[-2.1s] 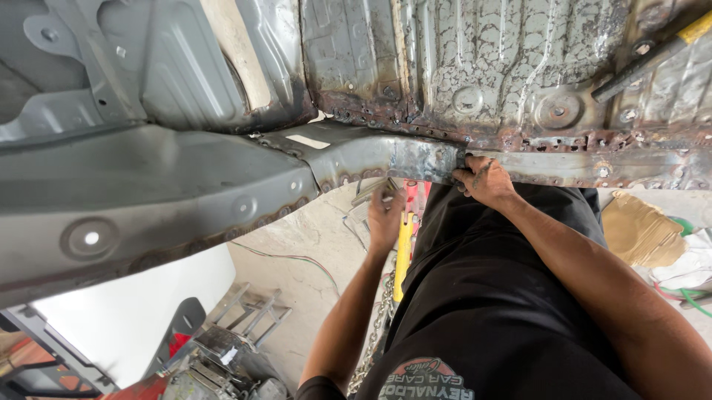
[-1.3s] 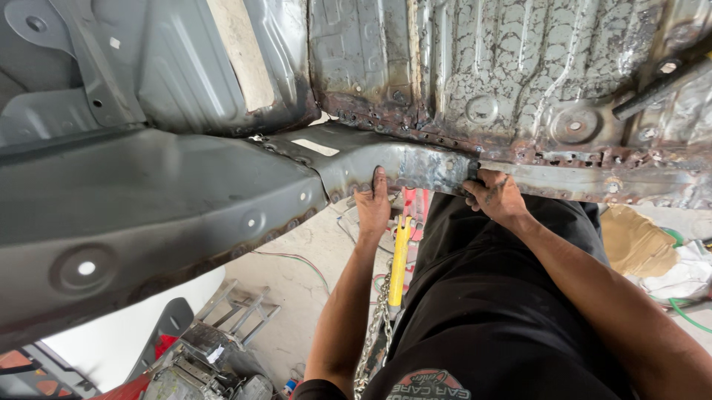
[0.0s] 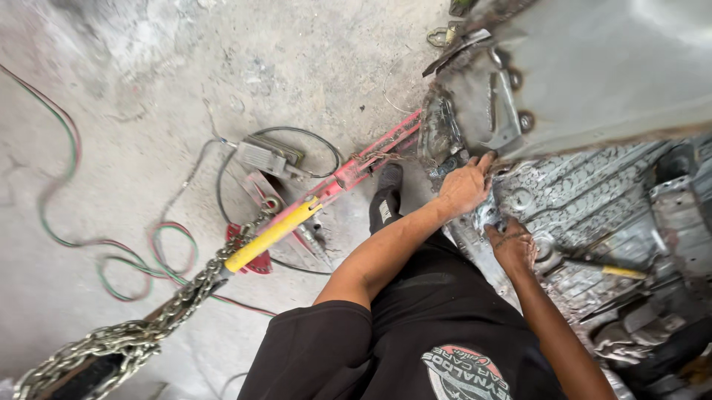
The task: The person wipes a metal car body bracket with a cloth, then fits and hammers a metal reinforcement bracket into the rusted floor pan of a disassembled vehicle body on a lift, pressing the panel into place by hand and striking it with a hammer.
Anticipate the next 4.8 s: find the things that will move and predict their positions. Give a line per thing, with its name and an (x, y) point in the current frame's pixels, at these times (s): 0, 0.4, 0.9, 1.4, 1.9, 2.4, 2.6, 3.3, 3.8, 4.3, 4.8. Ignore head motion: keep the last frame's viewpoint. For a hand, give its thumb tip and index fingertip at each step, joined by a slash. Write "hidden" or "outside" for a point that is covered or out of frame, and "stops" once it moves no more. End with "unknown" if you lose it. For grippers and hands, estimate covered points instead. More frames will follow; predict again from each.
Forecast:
left hand: (490, 178)/(492, 152) (502, 177)/(506, 159) (510, 176)/(512, 154) (511, 175)/(509, 149) (501, 180)/(501, 162) (492, 183)/(503, 166) (489, 182)/(499, 178) (493, 182)/(496, 177) (494, 178)/(507, 170) (507, 175)/(505, 176) (503, 177)/(511, 168)
right hand: (484, 227)/(503, 218) (480, 190)/(498, 163) (483, 184)/(496, 163) (483, 187)/(498, 161) (487, 190)/(501, 169) (487, 175)/(523, 152) (484, 165)/(522, 144) (482, 164)/(522, 150) (490, 160)/(515, 152) (485, 159)/(532, 138) (493, 162)/(503, 151)

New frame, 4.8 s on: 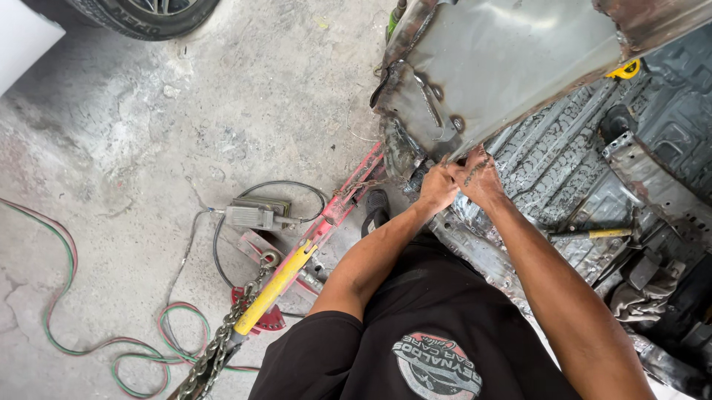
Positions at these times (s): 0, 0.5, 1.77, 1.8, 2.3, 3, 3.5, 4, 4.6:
gray metal reinforcement bracket with rectangular hole: (423, 114) (425, 116) (430, 116) (430, 116) (429, 113) (555, 143) (483, 172) (456, 165) (431, 143)
left hand: (465, 176)/(470, 166) (458, 173)/(457, 147) (460, 172)/(461, 155) (460, 172)/(460, 154) (456, 173)/(459, 150) (520, 215)/(533, 195) (470, 190)/(463, 192) (440, 172)/(437, 177) (401, 141)/(381, 163)
right hand: (451, 165)/(457, 153) (451, 160)/(456, 163) (456, 160)/(463, 157) (456, 160)/(463, 158) (454, 160)/(460, 145) (548, 196)/(582, 175) (505, 250)/(511, 241) (442, 246)/(441, 240) (516, 257)/(508, 254)

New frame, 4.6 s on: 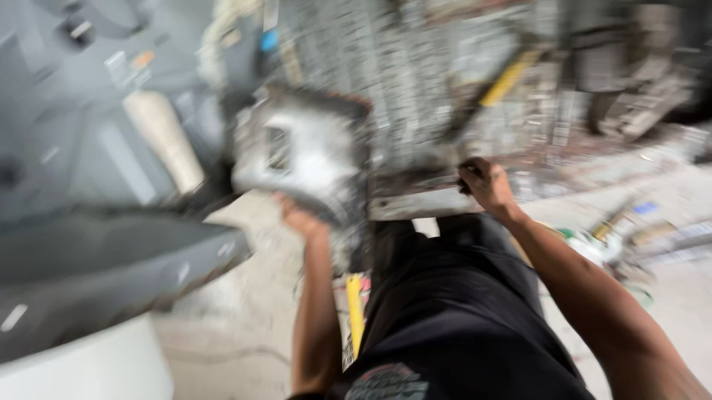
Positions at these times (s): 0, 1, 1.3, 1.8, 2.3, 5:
gray metal reinforcement bracket with rectangular hole: (309, 158) (394, 124) (507, 138) (673, 183) outside outside
brown cardboard piece: (539, 247) (539, 247) (539, 247) (539, 247) hidden (582, 239)
left hand: (278, 194)/(296, 210) (365, 147)/(384, 135) (508, 150)/(514, 141) outside outside (581, 218)/(560, 210)
right hand: (463, 168)/(459, 168) (518, 297)/(518, 291) (544, 317)/(545, 311) (585, 287)/(591, 262) outside (642, 250)/(639, 250)

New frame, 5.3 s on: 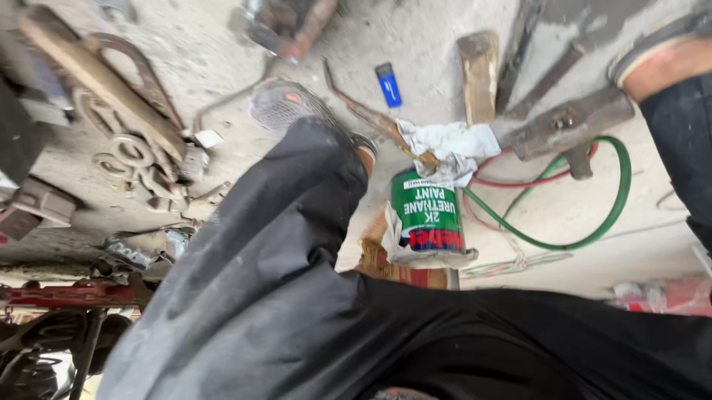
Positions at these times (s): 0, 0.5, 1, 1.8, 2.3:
dark-handled hammer: hidden hidden outside (684, 0) outside
brown cardboard piece: (395, 264) (436, 233) (441, 191) hidden hidden
left hand: (379, 236)/(373, 219) (393, 222)/(386, 200) (228, 145)/(201, 109) (249, 242)/(182, 196) (279, 184)/(207, 127)
right hand: (483, 68)/(492, 52) (510, 94)/(522, 65) (541, 39)/(569, 1) (650, 120)/(677, 84) (647, 54)/(679, 5)

